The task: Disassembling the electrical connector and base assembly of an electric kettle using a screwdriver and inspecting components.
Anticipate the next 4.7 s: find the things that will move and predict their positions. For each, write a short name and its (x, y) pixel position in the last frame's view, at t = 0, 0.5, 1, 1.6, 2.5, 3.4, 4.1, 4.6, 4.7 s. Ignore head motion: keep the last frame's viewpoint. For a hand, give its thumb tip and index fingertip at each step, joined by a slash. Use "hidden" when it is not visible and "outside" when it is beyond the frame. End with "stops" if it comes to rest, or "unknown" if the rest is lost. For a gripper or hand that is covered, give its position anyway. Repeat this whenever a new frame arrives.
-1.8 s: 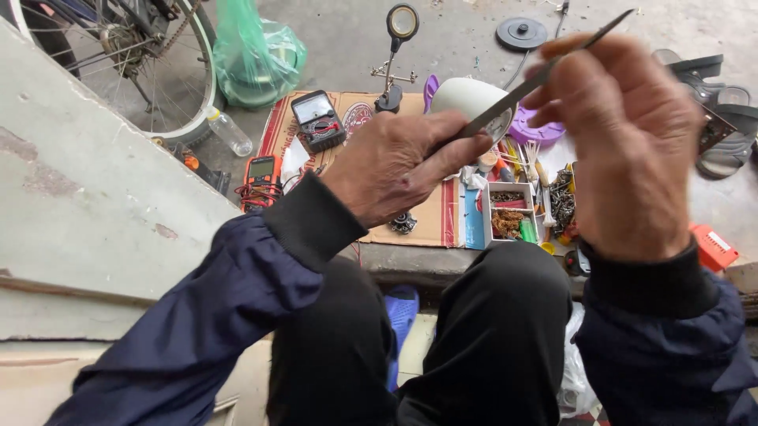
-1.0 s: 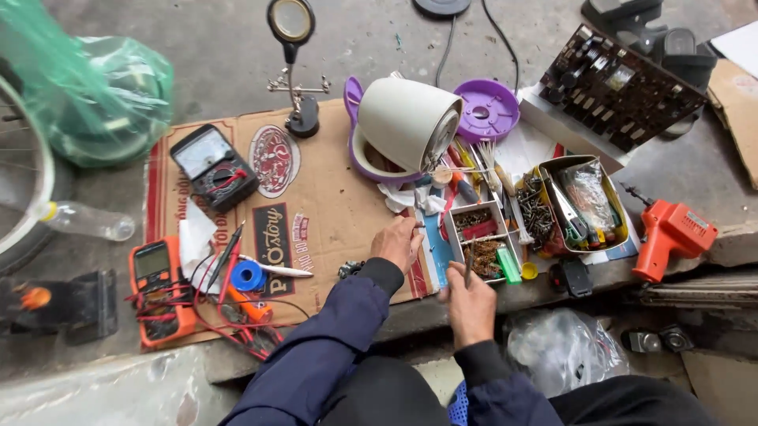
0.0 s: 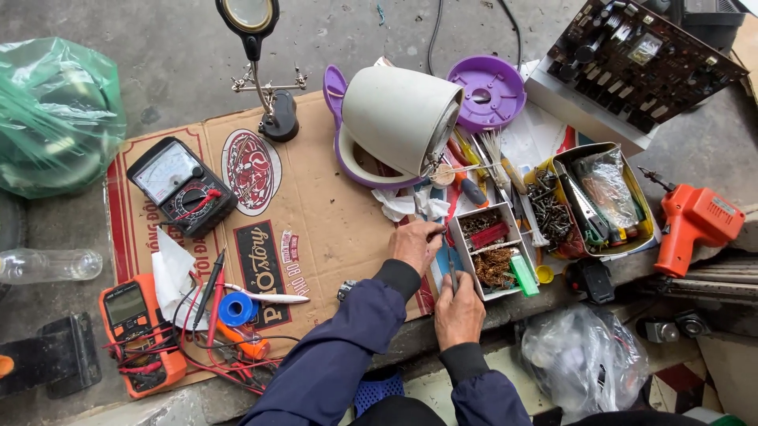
slim metal file: (452, 272) (472, 299) (451, 276) (321, 187) (458, 319) (400, 322) (406, 324) (392, 330) (390, 330)
black round kettle connector: (347, 290) (347, 290) (347, 290) (347, 290) (352, 299) (342, 311) (340, 313) (336, 319) (337, 319)
left hand: (437, 236)/(441, 228) (444, 236)/(441, 233) (310, 197)/(309, 197) (288, 237)/(280, 220) (358, 322)/(341, 288) (350, 319)/(326, 296) (338, 326)/(332, 292) (345, 330)/(326, 296) (344, 331)/(327, 296)
right hand: (449, 280)/(453, 277) (460, 304)/(465, 294) (449, 290)/(458, 283) (315, 200)/(323, 190) (432, 321)/(423, 309) (383, 315)/(384, 307) (377, 315)/(377, 309) (364, 323)/(364, 310) (362, 324)/(363, 311)

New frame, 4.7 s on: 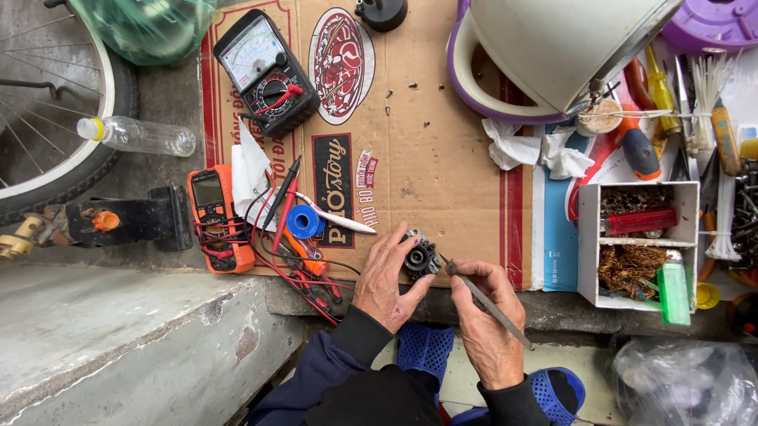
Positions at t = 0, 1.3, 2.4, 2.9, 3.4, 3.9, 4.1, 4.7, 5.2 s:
slim metal file: (487, 303) hidden (465, 249) (439, 265) (429, 274) (496, 273) (505, 273) (483, 261) (477, 287)
black round kettle connector: (419, 257) (430, 256) (435, 262) (432, 258) (433, 259) (435, 258) (436, 262) (428, 265) (425, 255)
left hand: (427, 280)/(417, 237) (426, 282)/(420, 237) (436, 282)/(421, 244) (427, 281)/(419, 247) (424, 279)/(417, 251) (432, 270)/(416, 249) (434, 271)/(417, 247) (439, 276)/(408, 248) (422, 258)/(410, 240)
right hand: (454, 286)/(458, 269) (426, 290)/(426, 280) (437, 255)/(441, 253) (426, 268)/(426, 260) (419, 273)/(423, 266) (472, 268)/(480, 263) (492, 285)/(502, 278) (487, 286)/(494, 267) (488, 326)/(490, 293)

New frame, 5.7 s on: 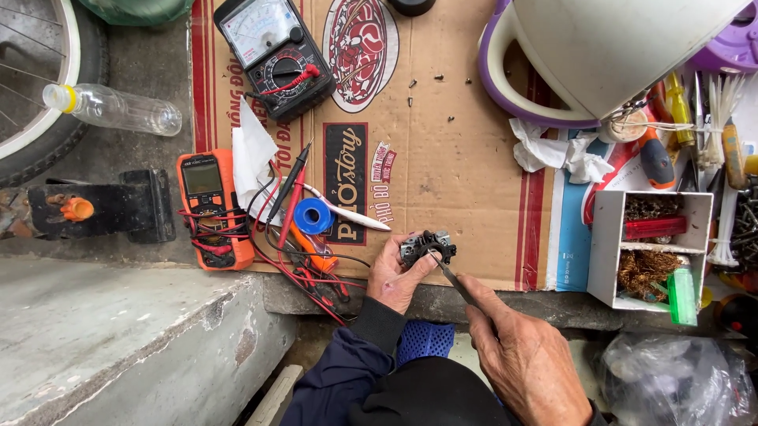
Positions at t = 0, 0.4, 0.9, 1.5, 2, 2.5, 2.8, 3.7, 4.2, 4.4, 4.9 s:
slim metal file: (459, 286) (515, 264) (497, 245) (490, 244) (477, 298) (459, 285) (456, 279) (447, 269) (449, 264) (448, 263) (453, 274)
black round kettle connector: (428, 248) (431, 253) (448, 270) (449, 272) (436, 262) (437, 262) (437, 263) (434, 257) stops
left hand: (433, 263)/(421, 238) (440, 273)/(425, 246) (459, 291)/(451, 266) (459, 294)/(454, 267) (440, 273)/(431, 246) (440, 280)/(431, 252) (441, 281)/(430, 254) (436, 271)/(427, 246) (436, 267)/(425, 243) (437, 265)/(427, 241) (431, 264)/(424, 247)
right hand: (478, 322)/(469, 279) (501, 293)/(498, 276) (485, 265)/(486, 278) (489, 265)/(480, 275) (490, 328)/(484, 296) (478, 313)/(474, 287) (477, 310)/(476, 289) (469, 303)/(470, 286) (470, 308)/(469, 268) (474, 309)/(472, 268) (477, 326)/(475, 280)

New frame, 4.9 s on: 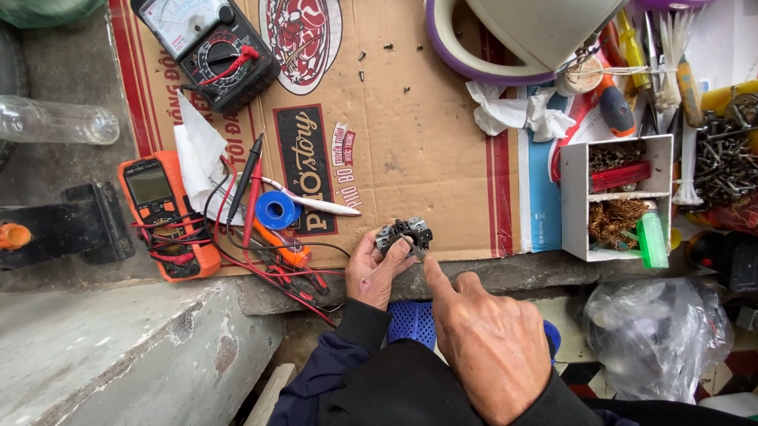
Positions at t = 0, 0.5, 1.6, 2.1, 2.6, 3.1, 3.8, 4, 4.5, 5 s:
slim metal file: (419, 253) (424, 247) (421, 242) (441, 289) (410, 258) (419, 256) stops
right hand: (448, 302)/(441, 256) (452, 287)/(447, 252) (445, 281)/(445, 257) (434, 272)/(419, 244) (415, 274)/(405, 242) (431, 271)/(412, 252) (431, 265)/(416, 242) (427, 266)/(413, 240) (434, 268)/(423, 262) (432, 272)/(421, 250)

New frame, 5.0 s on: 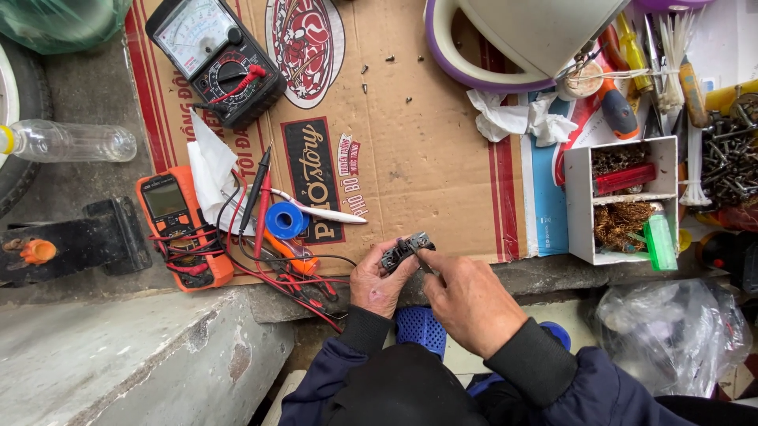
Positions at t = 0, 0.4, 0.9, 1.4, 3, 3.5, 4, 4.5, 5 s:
slim metal file: (425, 266) (414, 262) (590, 322) outside hidden hidden hidden outside outside
black round kettle connector: (406, 252) (406, 252) (404, 244) outside (391, 249) (418, 190) (408, 383) outside outside
left hand: (416, 265)/(405, 243) (411, 261)/(402, 241) (394, 268)/(393, 229) outside (409, 291)/(383, 239) (432, 228)/(410, 186) outside/(389, 354) outside outside
right hand: (435, 282)/(425, 259) (432, 292)/(422, 258) (586, 315)/(562, 268) outside unknown

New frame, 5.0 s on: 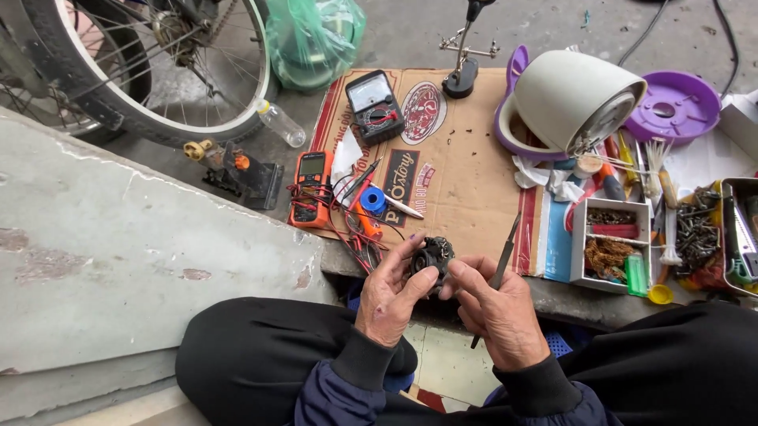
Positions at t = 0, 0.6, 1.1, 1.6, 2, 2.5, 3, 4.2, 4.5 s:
slim metal file: (499, 275) (478, 269) (472, 272) (479, 269) (476, 269) (477, 269) (467, 267) (458, 268) (458, 267)
left hand: (429, 278)/(423, 240) (415, 266)/(416, 241) (413, 258)/(421, 242) (415, 249)/(420, 242) (416, 249)/(410, 234) (408, 246)/(410, 238) (407, 246)/(414, 247) (401, 240)/(418, 248) (399, 239)/(417, 248)
right hand: (462, 266)/(453, 269) (456, 256)/(444, 260) (455, 254)/(437, 264) (457, 254)/(450, 256) (449, 262)/(446, 252) (447, 267)/(446, 258) (434, 272)/(437, 264) (437, 272)/(442, 272) (439, 270)/(443, 268)

